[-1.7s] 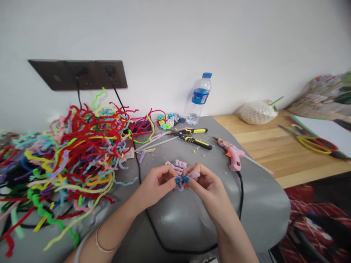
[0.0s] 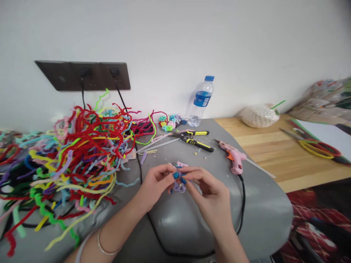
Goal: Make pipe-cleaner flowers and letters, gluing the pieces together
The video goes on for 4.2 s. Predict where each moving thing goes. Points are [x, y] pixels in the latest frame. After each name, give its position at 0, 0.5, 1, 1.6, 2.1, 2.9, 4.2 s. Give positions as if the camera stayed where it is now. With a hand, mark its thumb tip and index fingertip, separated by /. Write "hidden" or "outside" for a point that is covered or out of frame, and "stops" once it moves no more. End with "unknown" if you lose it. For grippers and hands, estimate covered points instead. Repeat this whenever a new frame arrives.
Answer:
left hand: [182, 172]/[179, 178] [182, 175]/[180, 180] [182, 175]/[178, 180] [178, 172]/[178, 176] [177, 177]/[176, 182] [179, 176]/[180, 182] [186, 182]/[184, 190]
right hand: [183, 179]/[182, 181] [187, 184]/[186, 188] [182, 177]/[177, 174] [183, 180]/[184, 181] [182, 177]/[178, 180] [184, 173]/[181, 175] [187, 176]/[191, 170]

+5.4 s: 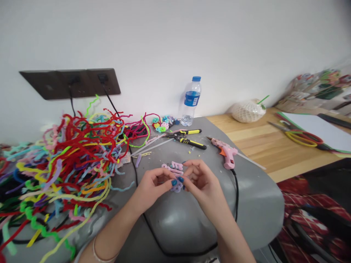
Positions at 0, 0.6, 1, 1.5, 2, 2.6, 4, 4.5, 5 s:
short purple pipe cleaner: [177, 178] [175, 173] [171, 168] [167, 166] [168, 163] [172, 156] [186, 153] [182, 150] [183, 148]
yellow and black pliers: [182, 137] [182, 137] [182, 137] [184, 137] [209, 121] [217, 162] [204, 186] [204, 181] [200, 177]
left hand: [179, 181]/[176, 182] [172, 174]/[170, 173] [169, 168]/[164, 168] [166, 167]/[162, 168] [166, 166]/[161, 165] [168, 159]/[165, 159] [186, 157]/[184, 157] [183, 151]/[181, 154] [183, 150]/[180, 153]
right hand: [180, 175]/[183, 167] [193, 167]/[194, 163] [197, 146]/[194, 139] [191, 145]/[186, 132] [214, 133]/[209, 121] [214, 172]/[207, 171] [203, 203]/[196, 189] [197, 192]/[192, 191] [200, 197]/[191, 185]

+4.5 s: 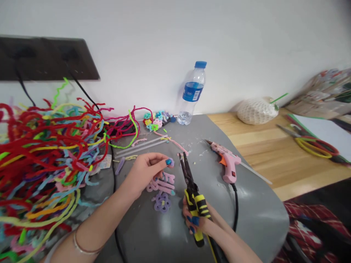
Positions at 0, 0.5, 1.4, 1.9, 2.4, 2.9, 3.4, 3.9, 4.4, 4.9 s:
short purple pipe cleaner: [171, 162] [171, 160] [167, 162] [142, 162] [126, 179] stops
longer purple pipe cleaner: [120, 166] [120, 166] [120, 166] hidden hidden hidden [121, 160] [129, 154] [142, 154] [147, 171]
yellow and black pliers: [196, 203] [191, 203] [191, 198] [201, 194] [206, 192] [186, 162] [177, 142] [173, 138] [167, 146] [167, 146]
left hand: [173, 162]/[171, 163] [173, 161]/[170, 163] [170, 161]/[166, 164] [146, 158]/[147, 161] [131, 162]/[130, 169] [136, 170]/[139, 172] [117, 164]/[119, 165] [123, 161]/[126, 158] [141, 163]/[139, 160] [145, 178]/[143, 180]
right hand: [186, 215]/[181, 208] [188, 228]/[179, 207] [185, 213]/[185, 209] [194, 201]/[191, 191] [197, 199]/[198, 185] [182, 171]/[189, 165] [176, 150]/[186, 141] [175, 145]/[179, 139] [142, 154]/[141, 156] [136, 179]/[142, 182]

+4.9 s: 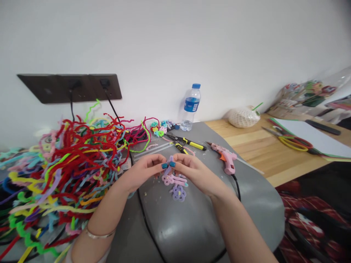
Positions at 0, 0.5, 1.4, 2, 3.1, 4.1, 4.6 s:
left hand: [171, 165]/[166, 170] [175, 167]/[169, 172] [171, 161]/[167, 161] [171, 161]/[166, 161] [171, 162]/[171, 158] [175, 162]/[170, 154] [176, 162]/[171, 158]
right hand: [169, 162]/[168, 169] [172, 169]/[174, 173] [179, 160]/[183, 161] [176, 161]/[176, 166] [179, 157]/[180, 161] [177, 164]/[179, 168] [181, 161]/[183, 164]

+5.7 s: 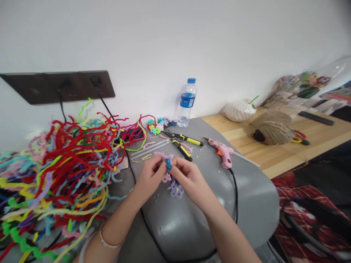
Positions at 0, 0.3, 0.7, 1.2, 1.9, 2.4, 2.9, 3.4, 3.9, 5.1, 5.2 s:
longer purple pipe cleaner: [166, 157] [167, 161] [170, 165] [174, 164] [177, 165] [172, 159] [173, 158] [174, 164] [173, 167] [177, 171] [174, 172]
left hand: [174, 160]/[168, 170] [170, 162]/[165, 173] [163, 158]/[157, 172] [173, 163]/[164, 176] [173, 165]/[169, 179] [169, 163]/[160, 179] [173, 159]/[166, 159] [172, 165]/[163, 180] [169, 168]/[159, 184] [180, 183]/[182, 191] [179, 177]/[186, 184]
right hand: [166, 163]/[174, 175] [170, 165]/[180, 179] [174, 161]/[181, 175] [171, 160]/[175, 172] [175, 162]/[186, 175] [172, 157]/[176, 173] [179, 159]/[171, 163] [174, 162]/[180, 177] [174, 166]/[185, 176] [194, 151]/[186, 158] [188, 158]/[180, 163]

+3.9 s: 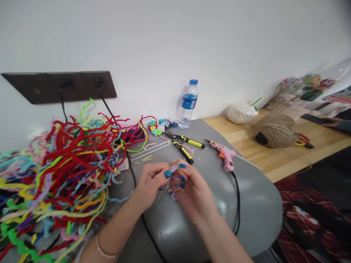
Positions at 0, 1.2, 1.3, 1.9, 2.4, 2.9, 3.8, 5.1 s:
longer purple pipe cleaner: [174, 169] [179, 174] [175, 175] [169, 175] [154, 159] [154, 158] [151, 155] [148, 153]
yellow and black pliers: [181, 142] [181, 142] [181, 142] [181, 142] [181, 142] [178, 140] [183, 151] [183, 150]
left hand: [171, 171]/[160, 187] [182, 187]/[184, 194] [181, 180]/[188, 188] [182, 173]/[171, 185] [159, 157]/[156, 168] [157, 157]/[157, 165] [154, 157]/[156, 162] [150, 155]/[153, 160]
right hand: [176, 169]/[187, 180] [197, 154]/[188, 160] [191, 161]/[182, 165] [194, 159]/[190, 160] [184, 146]/[183, 139] [181, 147]/[183, 135] [186, 158]/[186, 149] [185, 156]/[184, 149]

